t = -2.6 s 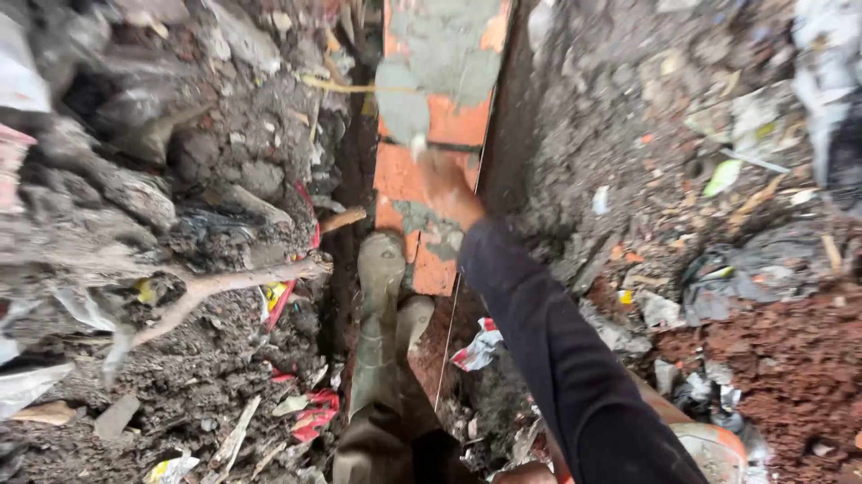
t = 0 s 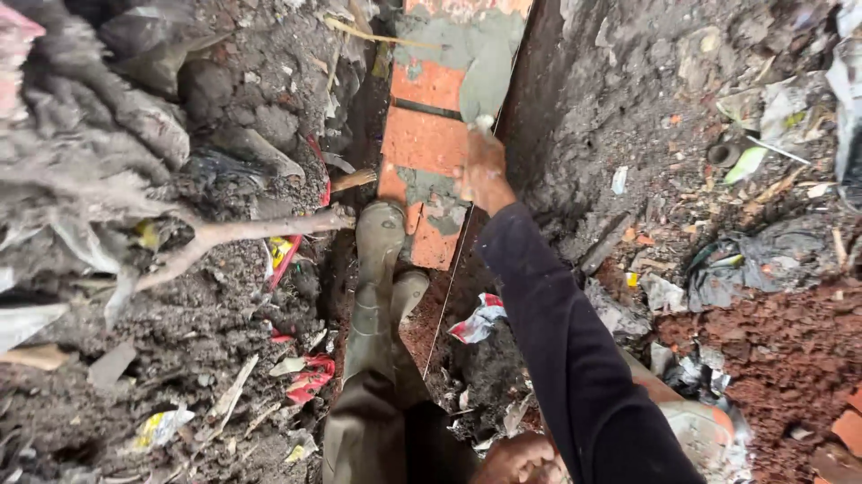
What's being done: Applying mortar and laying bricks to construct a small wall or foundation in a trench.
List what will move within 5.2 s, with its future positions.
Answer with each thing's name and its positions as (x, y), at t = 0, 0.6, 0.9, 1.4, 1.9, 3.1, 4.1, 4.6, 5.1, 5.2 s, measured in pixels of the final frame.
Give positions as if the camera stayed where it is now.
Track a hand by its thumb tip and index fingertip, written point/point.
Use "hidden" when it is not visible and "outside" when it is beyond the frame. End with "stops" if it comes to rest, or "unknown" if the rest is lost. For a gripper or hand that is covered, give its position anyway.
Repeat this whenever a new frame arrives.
metal mason's trowel: (485, 91) outside outside outside (524, 95) (450, 118) (468, 120) (492, 123) (677, 252) (722, 456)
right hand: (476, 134)/(471, 147) outside outside outside (535, 140)/(513, 135) (457, 156)/(466, 138) (474, 173)/(485, 160) (490, 177)/(501, 166) (659, 350)/(676, 341) outside

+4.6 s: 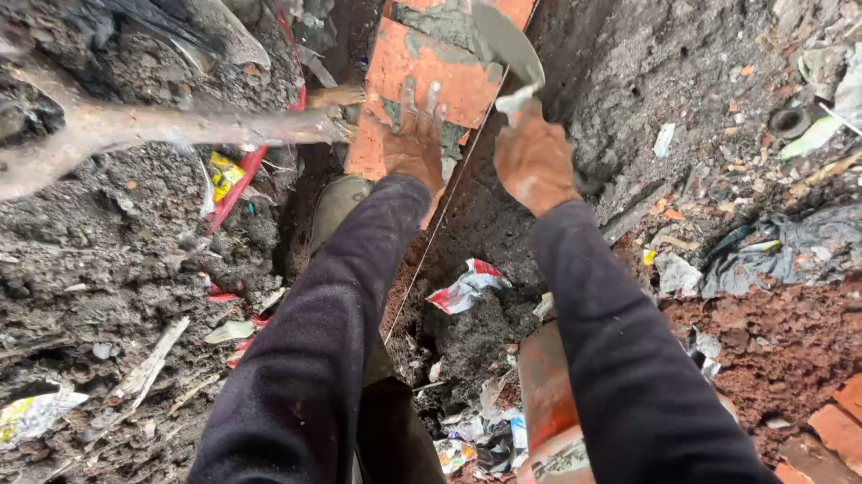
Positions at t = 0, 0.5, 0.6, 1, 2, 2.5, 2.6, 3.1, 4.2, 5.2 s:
metal mason's trowel: (512, 54) outside outside outside (528, 55) (435, 70) (422, 76) (410, 75) (362, 129) outside
orange mortar bucket: (552, 410) (552, 410) (552, 410) (583, 406) (589, 389) (703, 395) (702, 394) (697, 392) hidden (349, 458)
left hand: (424, 167)/(441, 102) (502, 361)/(502, 327) outside/(571, 477) outside outside outside/(550, 475) outside/(540, 466) (523, 477)/(542, 446) unknown
right hand: (506, 139)/(521, 121) outside outside outside (542, 145)/(549, 127) (433, 154)/(444, 125) (437, 150)/(437, 116) (426, 145)/(424, 111) (376, 185)/(369, 189) outside

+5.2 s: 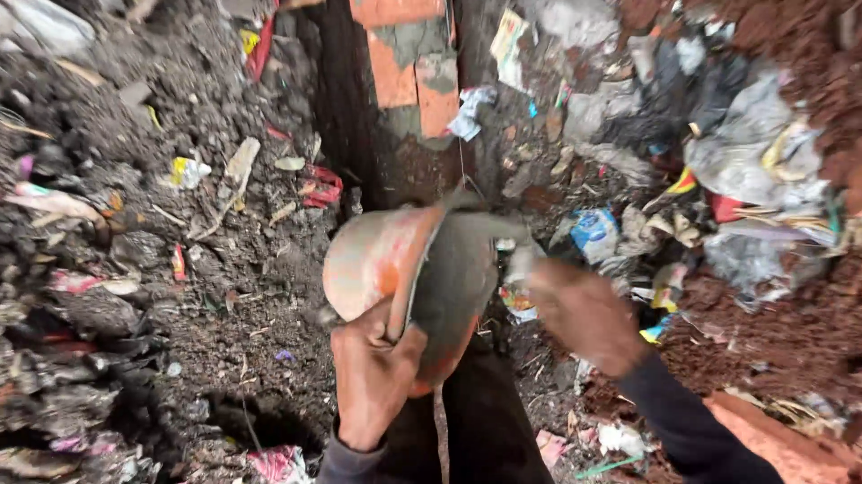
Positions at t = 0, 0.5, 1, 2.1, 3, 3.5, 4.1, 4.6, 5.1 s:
metal mason's trowel: (496, 231) (425, 271) (395, 104) (384, 322) (416, 169) (409, 327) (396, 78) (397, 48) (397, 188)
orange mortar bucket: (415, 293) (415, 283) (396, 303) (384, 290) (384, 303) (393, 289) (396, 194) (381, 181) (377, 181)
left hand: (410, 322)/(405, 319) (387, 312)/(391, 324) (381, 320)/(383, 333) (357, 326)/(362, 344) (360, 333)/(361, 347) (365, 319)/(361, 336) (354, 210)/(360, 232) (352, 186)/(353, 206) (346, 175)/(347, 193)
right hand: (532, 298)/(534, 279) (452, 320)/(455, 316) (392, 165)/(397, 158) (415, 345)/(412, 334) (416, 225)/(423, 219) (437, 344)/(441, 336) (423, 142)/(421, 130) (409, 118)/(417, 108) (424, 203)/(427, 201)

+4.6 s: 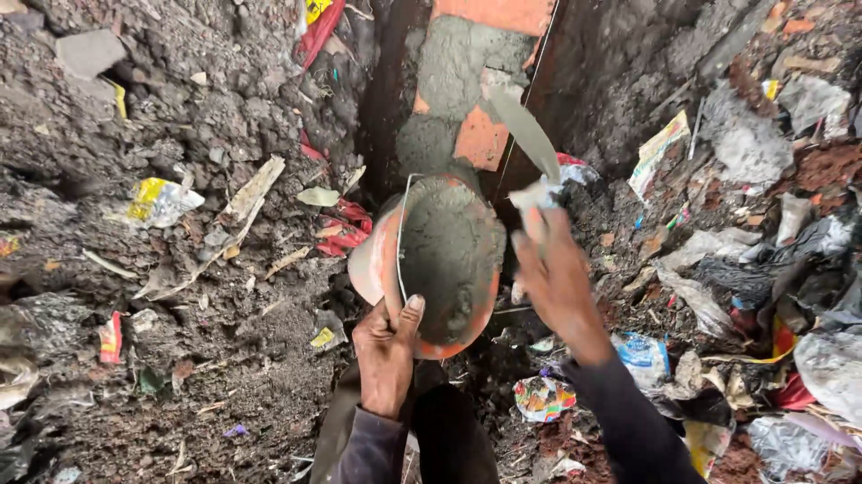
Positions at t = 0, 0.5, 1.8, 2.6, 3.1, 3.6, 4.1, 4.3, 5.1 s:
metal mason's trowel: (529, 141) (459, 294) (669, 237) hidden outside outside (630, 80) (565, 128) (532, 87)
orange mortar bucket: (431, 266) (435, 281) (424, 303) (704, 298) (687, 290) stops
red clay brick: hidden hidden hidden outside outside outside (510, 71) (479, 42) (487, 11)
left hand: (417, 299)/(412, 325) (431, 311)/(423, 330) (435, 358)/(417, 374) (734, 408)/(711, 408) (672, 442)/(658, 434) outside (471, 126)/(469, 29) (449, 62)/outside (460, 29)/(506, 1)
right hand: (520, 237)/(528, 222) (494, 329)/(492, 320) (599, 336)/(608, 324) outside outside outside (539, 141)/(549, 131) (502, 159)/(516, 142) (493, 135)/(495, 135)

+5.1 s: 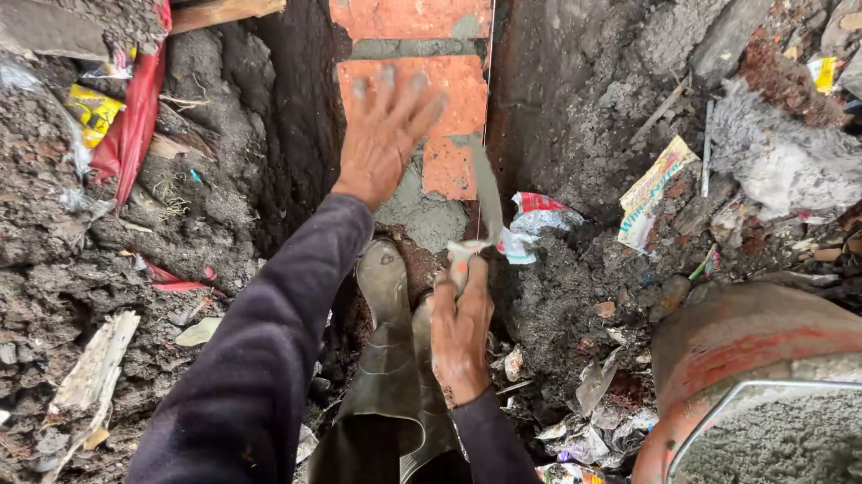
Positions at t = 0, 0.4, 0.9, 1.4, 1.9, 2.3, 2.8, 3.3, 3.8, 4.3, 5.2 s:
metal mason's trowel: (486, 199) (475, 120) (492, 108) (477, 117) (474, 129) (474, 129) (398, 117) (431, 199) outside outside (333, 172)
orange mortar bucket: (761, 397) (761, 397) (761, 397) (761, 397) (761, 397) (761, 397) (761, 397) (761, 397) (775, 408) (619, 481) (435, 414)
left hand: (385, 128)/(432, 85) (396, 129)/(432, 92) (402, 135)/(425, 98) (403, 133)/(429, 107) (406, 142)/(429, 105) (384, 152)/(429, 109) (381, 195)/(369, 127) (395, 209)/(374, 152) outside unknown
right hand: (447, 276)/(452, 267) (434, 195)/(448, 181) (441, 183)/(455, 178) (435, 191)/(453, 175) (434, 198)/(461, 176) (432, 202)/(450, 190) (401, 197)/(415, 174) (417, 304)/(435, 275) outside outside (429, 278)/(451, 256)

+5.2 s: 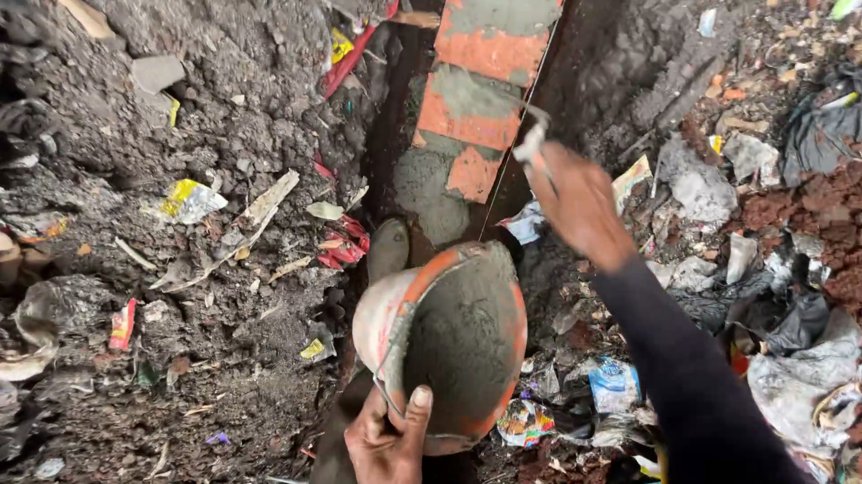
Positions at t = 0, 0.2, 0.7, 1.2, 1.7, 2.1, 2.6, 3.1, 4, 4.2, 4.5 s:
metal mason's trowel: (505, 105) (501, 61) (513, 120) (571, 294) (468, 346) (545, 132) (528, 136) (464, 103) (548, 189) (550, 145) (542, 100)
orange mortar bucket: (442, 347) (450, 345) (436, 331) (440, 300) (449, 298) (456, 321) (437, 339) (433, 340) (432, 349) stops
left hand: (425, 390)/(409, 423) (424, 378)/(405, 410) (420, 362)/(405, 392) (447, 346)/(436, 372) (447, 333)/(431, 359) (431, 349)/(424, 375) (423, 343)/(422, 345) (424, 340)/(424, 338) (430, 385)/(422, 396) (419, 391)/(409, 406) (416, 376)/(404, 363)
right hand: (534, 172)/(545, 167) (505, 124)/(514, 117) (519, 167)/(514, 179) (613, 364)/(609, 348) (527, 403)/(529, 407) (574, 191)/(569, 188) (522, 166)/(509, 179) (466, 150)/(461, 165) (524, 245)/(528, 245) (517, 168)/(513, 175) (505, 107)/(500, 112)

